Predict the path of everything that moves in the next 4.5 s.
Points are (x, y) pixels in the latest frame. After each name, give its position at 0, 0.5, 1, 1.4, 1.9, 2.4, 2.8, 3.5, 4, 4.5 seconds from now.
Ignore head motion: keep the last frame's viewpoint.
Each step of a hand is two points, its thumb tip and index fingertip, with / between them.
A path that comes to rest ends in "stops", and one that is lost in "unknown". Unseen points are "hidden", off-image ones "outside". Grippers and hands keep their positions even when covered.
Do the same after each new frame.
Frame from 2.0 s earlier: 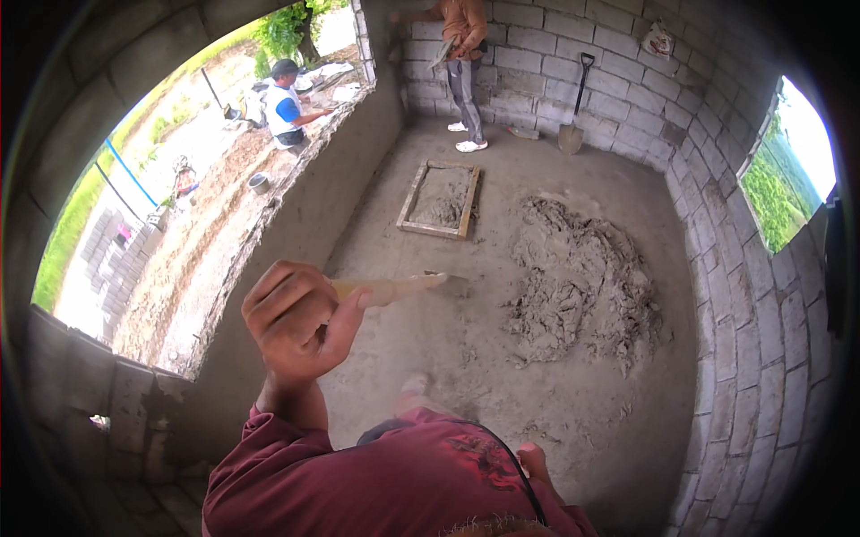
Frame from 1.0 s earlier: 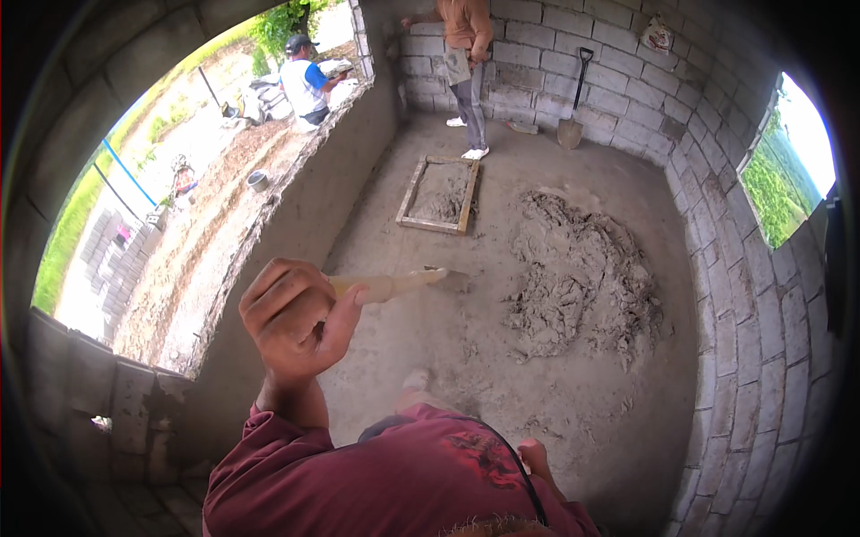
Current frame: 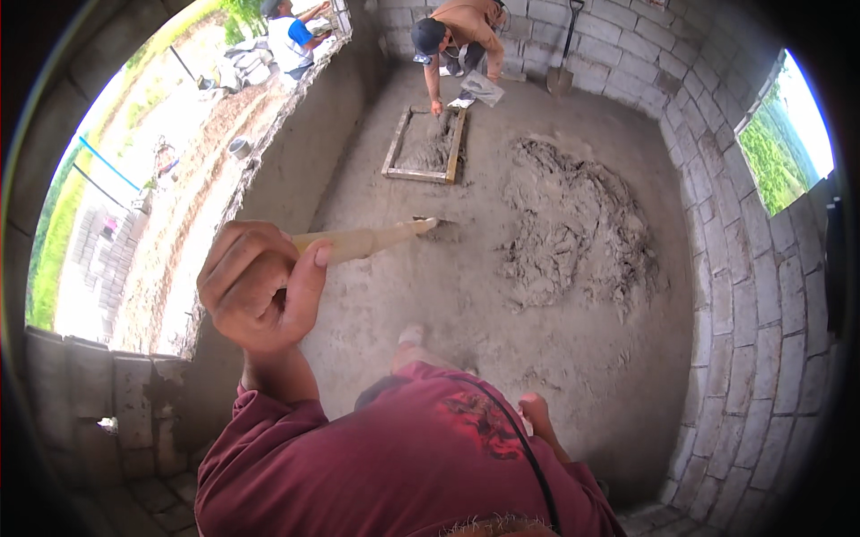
long bamboo-handled shovel: (380, 238) (381, 234) (383, 232) (389, 231) (380, 234) (379, 234) (384, 235) (309, 226) (293, 203) (307, 219)
left hand: (316, 236)/(286, 281) (320, 239)/(290, 286) (323, 237)/(289, 282) (331, 236)/(296, 280) (329, 239)/(291, 279) (313, 237)/(285, 279) (289, 235)/(275, 273) (171, 294)/(174, 304) (120, 262)/(135, 269) (134, 175)/(149, 184)
right hand: (518, 403)/(520, 401) (518, 401)/(521, 399) (518, 400)/(520, 399) (516, 401)/(519, 399) (514, 401)/(517, 399) (514, 404)/(516, 405) (510, 410)/(512, 410) (480, 372)/(483, 368) (422, 287)/(425, 284) (391, 229)/(387, 241)

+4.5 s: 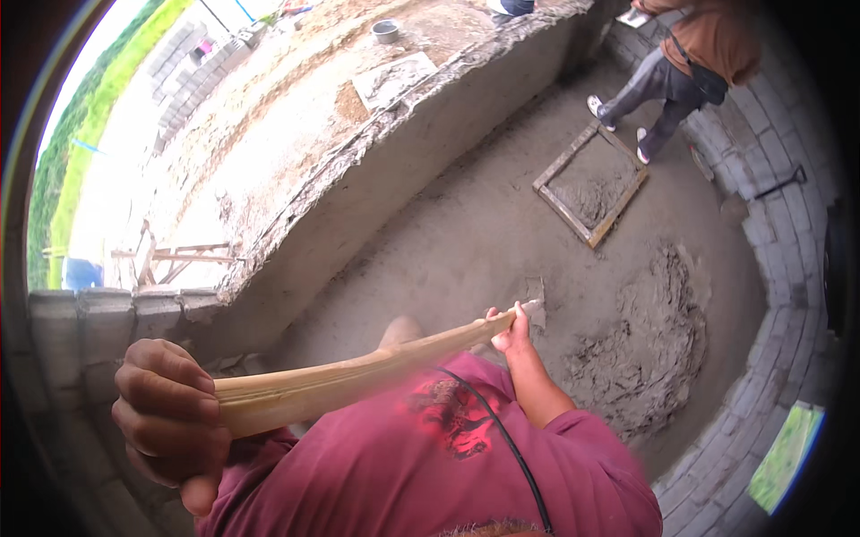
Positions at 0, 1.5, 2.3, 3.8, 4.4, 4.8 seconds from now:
long bamboo-handled shovel: (450, 341) (489, 305) (537, 347) (481, 293) (523, 352) (530, 348)
left hand: (207, 514)/(217, 450) (266, 206)/(270, 201) (399, 301)/(400, 292) (245, 209)/(254, 206) (335, 328)/(338, 322) (340, 317)/(340, 316)
right hand: (516, 302)/(503, 308) (469, 287)/(466, 292) (540, 342)/(539, 347) (456, 273)/(454, 278) (519, 341)/(517, 344) (526, 344)/(524, 351)

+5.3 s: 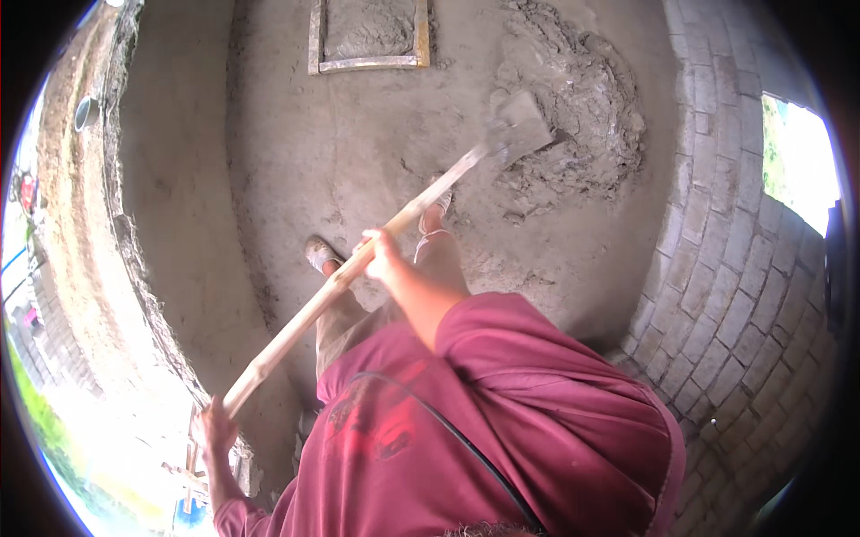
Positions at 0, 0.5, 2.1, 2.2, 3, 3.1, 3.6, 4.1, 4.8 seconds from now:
long bamboo-handled shovel: (376, 247) (403, 218) (349, 269) (344, 272) (438, 249) (428, 246) (414, 223) (334, 272) (402, 255)
left hand: (222, 422)/(221, 412) (268, 380)/(266, 377) (218, 482)/(214, 474) (216, 489)/(211, 480) (284, 416)/(281, 404) (287, 411)/(285, 398) (259, 377)/(256, 368) (204, 483)/(197, 477) (282, 416)/(275, 416)
right hand: (365, 230)/(368, 236) (396, 200)/(400, 203) (338, 258)/(342, 262) (332, 263)/(336, 267) (428, 236)/(436, 232) (432, 227)/(440, 226) (455, 171)/(458, 177) (317, 268)/(322, 272) (403, 232)/(407, 237)

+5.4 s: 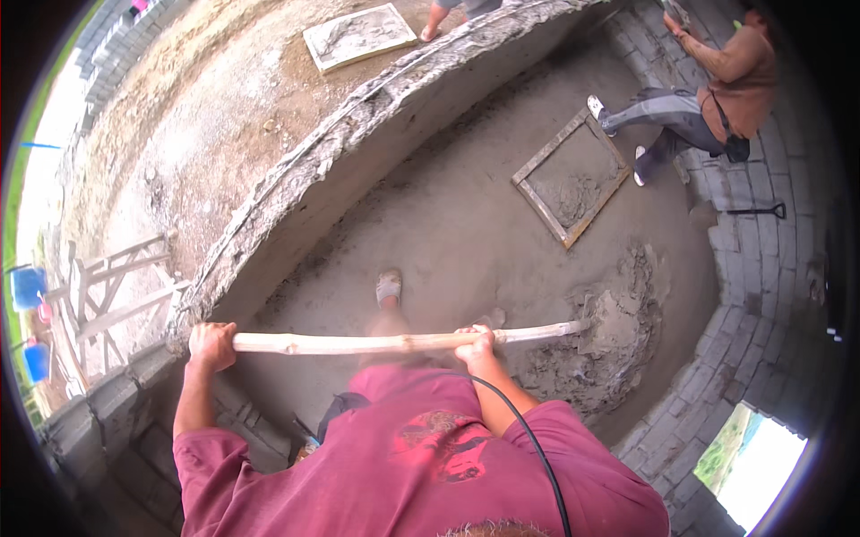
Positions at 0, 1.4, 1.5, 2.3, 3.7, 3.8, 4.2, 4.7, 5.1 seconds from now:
long bamboo-handled shovel: (443, 341) (339, 136) (336, 125) (342, 59) (479, 236) (489, 264) (458, 305) (493, 305) (489, 327)
left hand: (227, 342)/(228, 341) (344, 472)/(330, 460) (352, 462)/(336, 449) (345, 123)/(328, 115) (230, 424)/(228, 414) (216, 399)/(214, 392) (184, 330)/(180, 318) (310, 323)/(307, 313) (305, 348)/(302, 340)
right hand: (475, 325)/(476, 332) (325, 131)/(331, 132) (325, 119)/(331, 120) (347, 61)/(351, 62) (442, 228)/(446, 221) (474, 249)/(480, 245) (462, 287)/(461, 293) (498, 297)/(496, 301) (494, 315)/(492, 319)

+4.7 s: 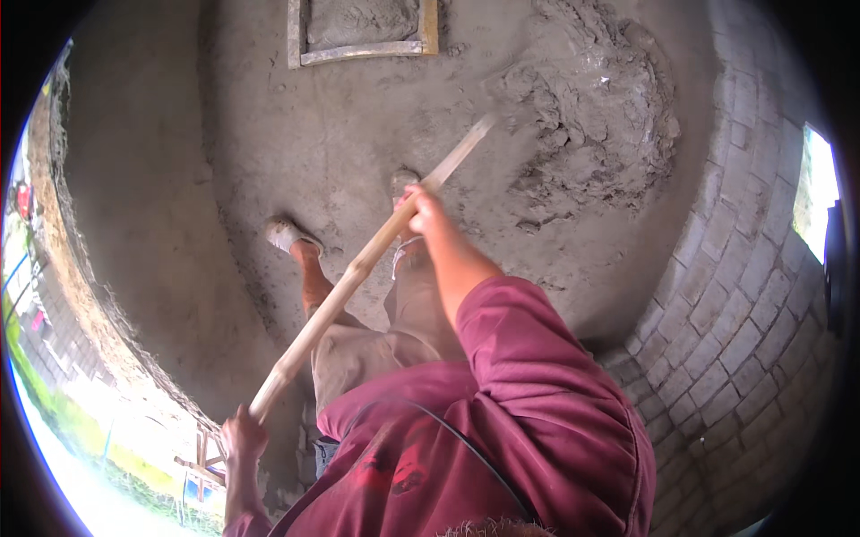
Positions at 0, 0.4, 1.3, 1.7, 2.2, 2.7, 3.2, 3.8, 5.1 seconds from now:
long bamboo-handled shovel: (395, 223) (416, 244) (235, 334) (122, 299) (108, 282) (98, 261) (100, 312) (170, 348) (420, 191)
left hand: (255, 424)/(249, 418) (281, 421)/(276, 416) (323, 468)/(316, 466) (353, 476)/(346, 479) (266, 442)/(258, 440) (158, 354)/(151, 354) (281, 468)/(258, 463) (330, 467)/(326, 468) (207, 405)/(202, 395)
right hand: (409, 188)/(411, 195) (424, 209)/(427, 214) (209, 325)/(217, 323) (119, 328)/(120, 327) (120, 249)/(120, 248) (119, 231)/(121, 227) (110, 283)/(113, 283) (161, 398)/(160, 397) (427, 147)/(433, 158)

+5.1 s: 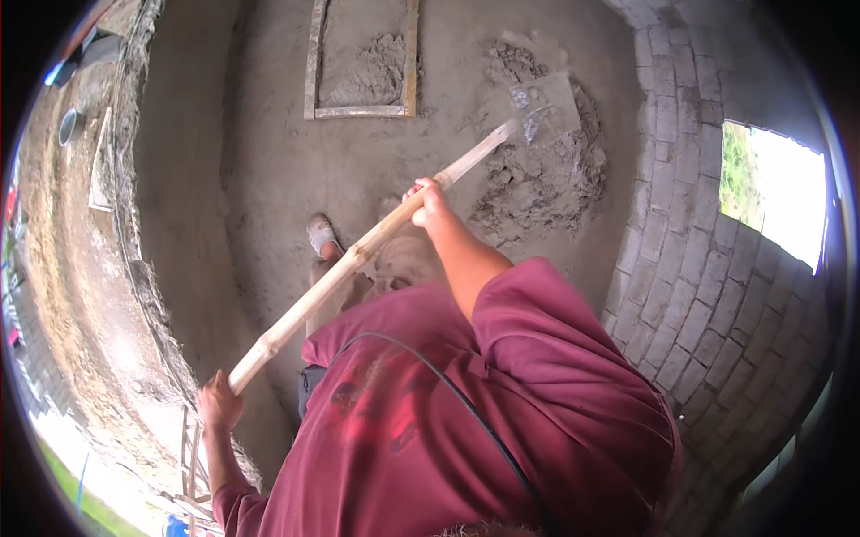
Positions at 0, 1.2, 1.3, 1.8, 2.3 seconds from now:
long bamboo-handled shovel: (414, 204) (414, 221) (413, 228) (339, 206) (330, 193)
left hand: (231, 396)/(227, 387) (293, 395)/(293, 392) (302, 410)/(302, 407) (320, 446)/(317, 445) (331, 412)/(330, 411)
right hand: (411, 180)/(415, 188) (410, 206)/(412, 211) (408, 214)/(411, 218) (327, 210)/(333, 212) (325, 186)/(329, 182)

